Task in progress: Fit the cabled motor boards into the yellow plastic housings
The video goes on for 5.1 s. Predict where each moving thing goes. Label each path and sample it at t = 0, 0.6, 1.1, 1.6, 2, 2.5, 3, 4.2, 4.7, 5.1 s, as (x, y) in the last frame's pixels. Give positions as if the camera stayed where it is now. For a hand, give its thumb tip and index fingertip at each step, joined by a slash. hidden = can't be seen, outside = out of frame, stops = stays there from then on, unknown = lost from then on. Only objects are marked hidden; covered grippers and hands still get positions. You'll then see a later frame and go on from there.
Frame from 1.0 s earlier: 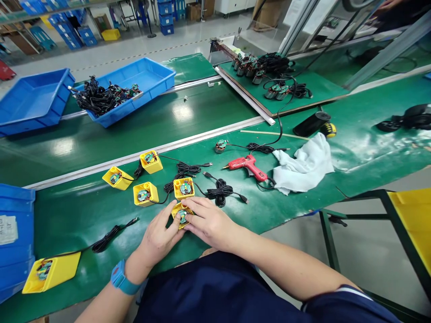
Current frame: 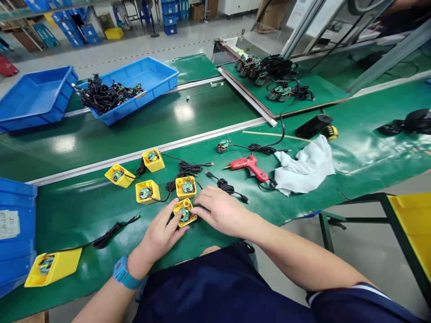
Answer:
left hand: (184, 225)/(184, 213) (184, 225)/(184, 213) (178, 231)/(170, 221) (110, 275)/(115, 285) (128, 255)/(133, 260) (186, 227)/(184, 209) (183, 225)/(186, 212) (183, 222)/(188, 212) stops
right hand: (192, 211)/(196, 210) (209, 225)/(216, 233) (250, 305)/(266, 292) (193, 232)/(196, 229) (211, 321)/(224, 319) (220, 234)/(213, 231) (189, 231)/(188, 215) (201, 224)/(196, 225) (210, 236)/(205, 231) (204, 220)/(201, 225)

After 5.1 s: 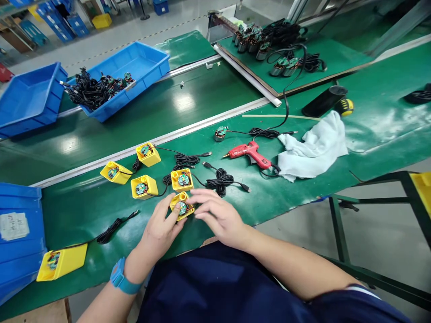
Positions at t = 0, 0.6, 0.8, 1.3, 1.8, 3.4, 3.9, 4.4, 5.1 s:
yellow housing with cabled motor board: (182, 206) (182, 207) (182, 206) (182, 206) (182, 206) (181, 207) (181, 207) (182, 206) (163, 177)
left hand: (180, 216)/(184, 205) (180, 216)/(183, 205) (180, 215)/(182, 206) (179, 216)/(181, 207) (180, 216)/(183, 205) (180, 227)/(171, 206) (182, 218)/(180, 205) (181, 217)/(182, 204) (164, 185)/(162, 173)

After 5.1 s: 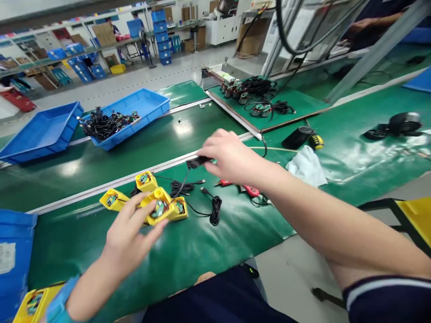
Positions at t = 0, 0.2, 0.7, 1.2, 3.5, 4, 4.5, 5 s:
yellow housing with cabled motor board: (159, 207) (166, 165) (172, 164) stops
round green motor board with black cable: (213, 163) (213, 163) (213, 163) (212, 164) hidden (221, 231) stops
left hand: (160, 215)/(158, 203) (169, 171)/(166, 164) (174, 169)/(172, 164) (174, 173)/(174, 167) (169, 174)/(170, 163) (172, 176)/(173, 166) (172, 178)/(175, 167) (172, 177)/(176, 168)
right hand: (206, 162)/(199, 161) (200, 137)/(193, 140) (203, 156)/(200, 154) (212, 170)/(209, 163) (221, 234)/(220, 236) (170, 185)/(173, 165) (172, 192)/(174, 168) (174, 191)/(173, 168)

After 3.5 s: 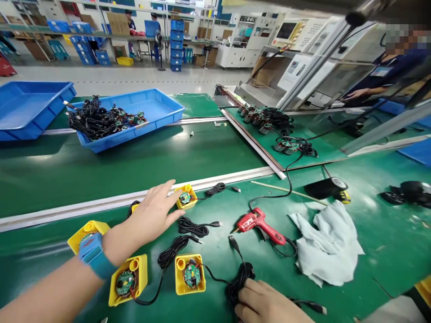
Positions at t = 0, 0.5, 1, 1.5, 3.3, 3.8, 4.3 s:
left hand: (181, 210)/(183, 193) (182, 211)/(185, 196) (181, 213)/(186, 197) (182, 213)/(189, 200) (181, 217)/(188, 199) (182, 222)/(183, 203) (181, 221)/(184, 207)
right hand: (241, 314)/(240, 317) (183, 232)/(187, 198) (183, 241)/(186, 199) (185, 238)/(184, 199) (183, 226)/(186, 202) (182, 221)/(178, 203) (170, 216)/(171, 204)

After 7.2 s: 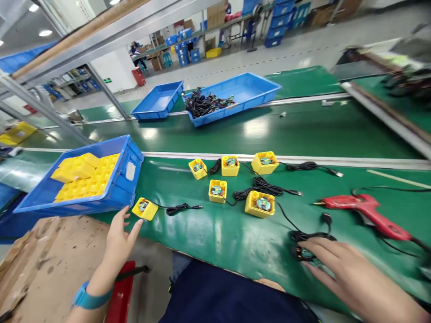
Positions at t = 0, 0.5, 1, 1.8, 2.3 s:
yellow housing with cabled motor board: (145, 209) (158, 199) (177, 210) (199, 226) (202, 226)
round green motor board with black cable: (306, 254) (325, 263) (299, 249) stops
left hand: (142, 218)/(129, 205) (165, 199)/(156, 187) (182, 213)/(176, 197) (204, 236)/(200, 227) (205, 234)/(204, 227)
right hand: (305, 256)/(296, 249) (321, 268)/(301, 247) (224, 260)/(217, 231) (238, 233)/(241, 241) (236, 235)/(236, 231)

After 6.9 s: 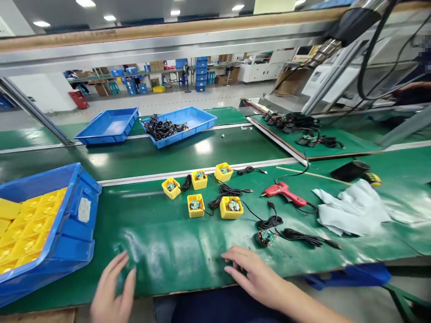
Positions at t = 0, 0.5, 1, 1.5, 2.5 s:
yellow housing with cabled motor board: (171, 188) (176, 185) (175, 185) (166, 204) (180, 243)
right hand: (228, 266)/(220, 261) (247, 258)/(240, 256) (244, 257)/(238, 256) (241, 258)/(236, 257) (216, 263)/(206, 252)

